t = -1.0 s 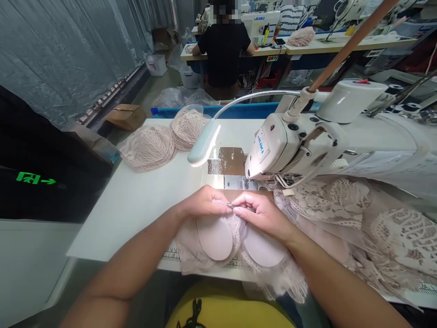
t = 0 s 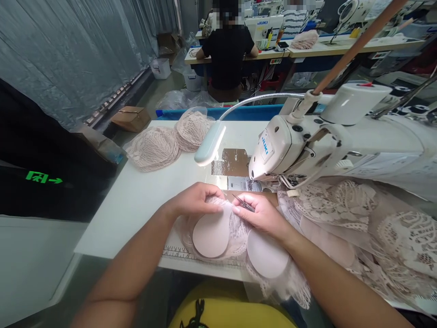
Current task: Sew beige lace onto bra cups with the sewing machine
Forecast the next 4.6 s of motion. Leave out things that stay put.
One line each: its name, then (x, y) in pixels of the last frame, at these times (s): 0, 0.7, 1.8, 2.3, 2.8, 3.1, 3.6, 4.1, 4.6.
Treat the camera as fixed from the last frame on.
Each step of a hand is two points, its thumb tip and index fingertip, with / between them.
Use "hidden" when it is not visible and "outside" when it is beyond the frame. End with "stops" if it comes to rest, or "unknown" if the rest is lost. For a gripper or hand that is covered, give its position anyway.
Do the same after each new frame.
lace-covered bra cup: (214, 234) (214, 231) (212, 237) (205, 241) (148, 150) (156, 147) (150, 146) stops
lace-covered bra cup: (269, 255) (269, 255) (268, 253) (272, 247) (195, 134) (194, 130) stops
black thread snips: (246, 206) (244, 203) (254, 205) (296, 226) (314, 233) (325, 238) (345, 247) (343, 260) (364, 291)
left hand: (224, 210)/(225, 205) (232, 206)/(233, 208) (233, 210)/(228, 212) (203, 221)/(201, 222) (134, 160)/(142, 152) (151, 147)/(153, 138) (187, 188)/(186, 175) (329, 257)/(316, 234) (352, 237)/(327, 193)
right hand: (232, 206)/(234, 209) (238, 206)/(232, 198) (246, 207)/(244, 201) (287, 226)/(288, 229) (201, 165)/(191, 151) (196, 146)/(186, 136) (330, 240)/(320, 229) (337, 257)/(332, 258) (350, 295)/(338, 289)

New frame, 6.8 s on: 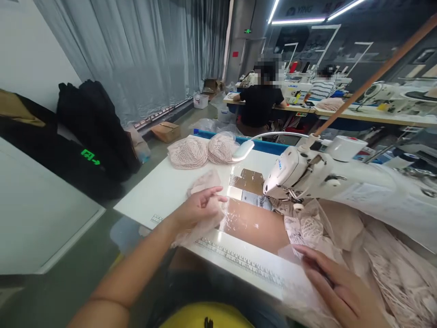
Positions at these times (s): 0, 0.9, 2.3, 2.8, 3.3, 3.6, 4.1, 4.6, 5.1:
black thread snips: (315, 266) (274, 251) (321, 267) stops
bra cup with beige mesh: (203, 202) (227, 211) (191, 184) stops
bra cup with beige lace: hidden hidden (248, 241) (253, 253) (267, 284) (267, 271) (260, 248) (254, 236) (254, 239)
left hand: (219, 211)/(223, 189) (219, 251)/(232, 204) (194, 206)/(195, 194) unknown
right hand: (305, 267)/(293, 248) (263, 247)/(259, 240) (259, 283)/(253, 270) (259, 280)/(260, 286) (263, 290)/(255, 278) (278, 269)/(262, 246) (281, 243)/(274, 261) (268, 233)/(280, 257) (260, 244)/(260, 248)

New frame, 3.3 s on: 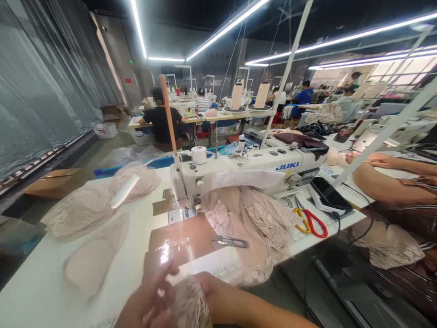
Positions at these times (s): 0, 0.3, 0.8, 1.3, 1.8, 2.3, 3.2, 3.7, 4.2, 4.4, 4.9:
bra cup with beige lace: (189, 305) (179, 284) (172, 260) (163, 252) (154, 257) (155, 265) (156, 266) (144, 262) (130, 254) (96, 238) (164, 227)
left hand: (173, 294)/(173, 253) (177, 283)/(187, 277) (178, 260)/(181, 273) (176, 274)/(184, 247) (144, 301)/(151, 265) (166, 276)/(168, 274) (173, 264)/(173, 272) (137, 251)/(134, 262) (113, 243)/(112, 244) (84, 229)/(86, 231) (193, 232)/(190, 237)
right hand: (178, 324)/(179, 311) (187, 285)/(178, 269) (192, 252)/(196, 271) (181, 250)/(198, 263) (175, 270)/(179, 272) (173, 265)/(179, 273) (173, 257)/(179, 266) (206, 216)/(201, 233) (207, 218)/(203, 234) (211, 219)/(207, 234) (194, 224)/(191, 231)

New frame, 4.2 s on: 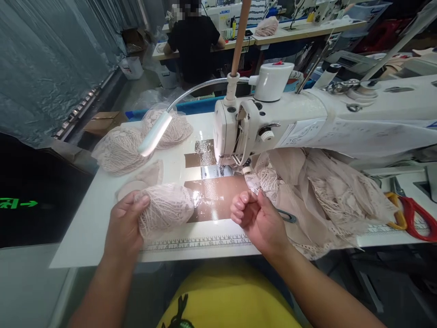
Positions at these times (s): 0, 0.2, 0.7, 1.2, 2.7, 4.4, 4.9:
bra cup with beige lace: (166, 209) (130, 187) (201, 188) (202, 191) (199, 177) (132, 199) (132, 199)
bra cup with beige lace: hidden hidden hidden hidden hidden (294, 231) (232, 238)
left hand: (148, 194)/(147, 193) (117, 176)/(119, 178) (229, 194)/(224, 197) (220, 187)/(224, 187) (213, 180)/(213, 167) (174, 235)/(167, 205) (156, 234)/(169, 230)
right hand: (258, 188)/(249, 204) (263, 190)/(255, 206) (235, 189)/(229, 194) (237, 192)/(225, 192) (233, 187)/(222, 182) (233, 246)/(228, 240) (252, 247)/(255, 252)

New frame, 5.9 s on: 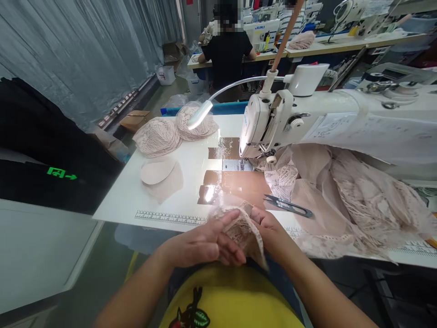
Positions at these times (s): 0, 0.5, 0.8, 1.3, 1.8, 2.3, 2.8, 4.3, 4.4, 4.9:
bra cup with beige lace: (240, 232) (234, 235) (225, 221) (228, 229) (237, 220) (228, 235) (234, 222) (237, 220) (233, 212) (223, 173)
left hand: (218, 247)/(237, 212) (217, 233)/(225, 229) (207, 210)/(214, 202) (195, 197)/(216, 202) (238, 246)/(241, 223) (223, 242)/(224, 216) (232, 215)/(235, 213) (236, 189)/(231, 197) (225, 180)/(219, 188) (241, 180)/(239, 187)
right hand: (240, 217)/(237, 217) (247, 210)/(241, 193) (250, 217)/(239, 198) (251, 209)/(241, 212) (256, 208)/(258, 211) (236, 233)/(234, 232) (240, 205)/(246, 215) (243, 189)/(248, 197) (246, 186)/(249, 193) (257, 177)/(249, 183)

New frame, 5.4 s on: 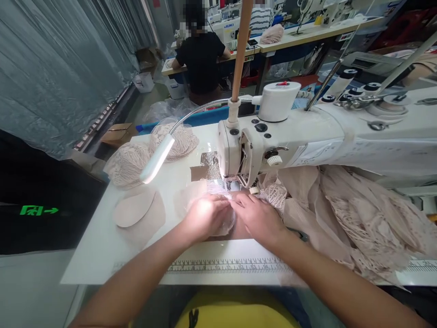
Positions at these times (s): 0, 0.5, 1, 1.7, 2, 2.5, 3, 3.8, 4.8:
bra cup with beige lace: (206, 206) (206, 196) (205, 192) (219, 237) (220, 237) (217, 226) (213, 218) (206, 215) (205, 212)
right hand: (242, 208)/(232, 204) (243, 201)/(230, 194) (247, 204)/(231, 197) (243, 204)/(232, 205) (243, 206)/(229, 201) (242, 202)/(230, 198) (241, 200)/(232, 200) (249, 230)/(237, 230) (254, 224)/(237, 219)

